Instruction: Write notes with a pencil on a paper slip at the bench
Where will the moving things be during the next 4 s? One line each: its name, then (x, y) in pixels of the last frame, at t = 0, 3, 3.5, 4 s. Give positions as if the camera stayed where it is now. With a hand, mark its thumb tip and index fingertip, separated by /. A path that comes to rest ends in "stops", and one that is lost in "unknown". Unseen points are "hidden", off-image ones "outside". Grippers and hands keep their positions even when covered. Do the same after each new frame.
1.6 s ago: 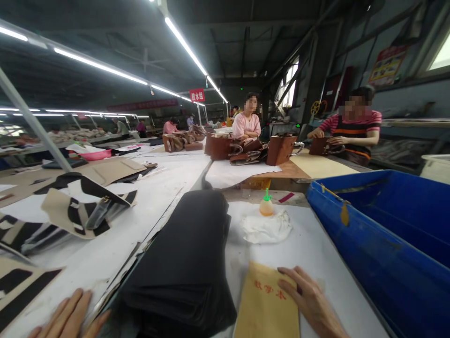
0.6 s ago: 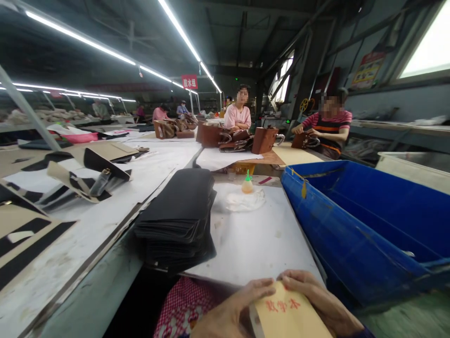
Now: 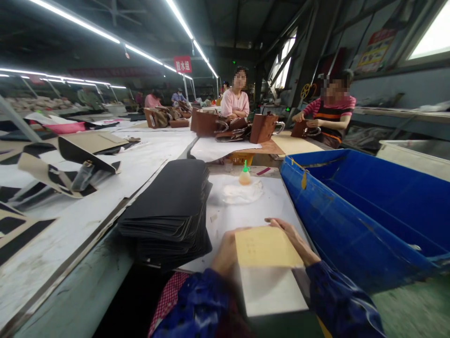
yellow-covered paper notebook: (269, 270) (254, 242) (245, 235) (243, 238)
dark red pencil: hidden (286, 230) (282, 258) (273, 233)
left hand: (255, 239)/(257, 235) (235, 218)/(239, 223) (229, 214)/(232, 223) (229, 214)/(235, 218)
right hand: (269, 222)/(266, 225) (276, 231)/(270, 230) (255, 255)/(248, 252) (253, 231)/(257, 237)

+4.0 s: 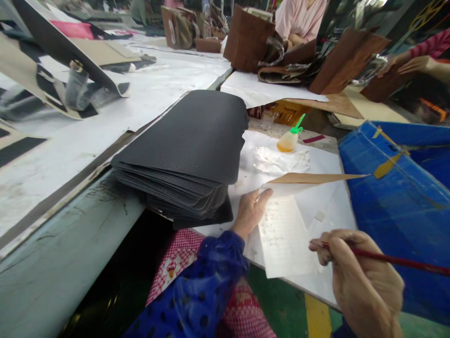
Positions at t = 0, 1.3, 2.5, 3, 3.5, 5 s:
dark red pencil: (383, 258) (327, 263) (312, 259) (314, 261) (316, 260) hidden
left hand: (271, 189)/(276, 194) (274, 190)/(274, 203) (278, 192)/(282, 191) (278, 192)/(283, 192) (277, 192)/(282, 191) (275, 190)/(274, 200)
right hand: (326, 235)/(325, 242) (286, 240)/(294, 251) stops

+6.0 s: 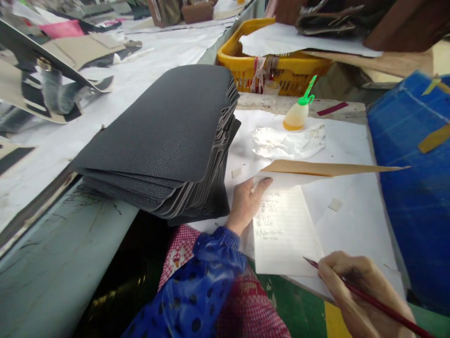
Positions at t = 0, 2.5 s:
yellow-covered paper notebook: (290, 218) (291, 238)
dark red pencil: (359, 293) (303, 199)
left hand: (270, 179)/(273, 182) (268, 179)/(272, 192)
right hand: (320, 267)/(336, 281) (321, 207)/(316, 200)

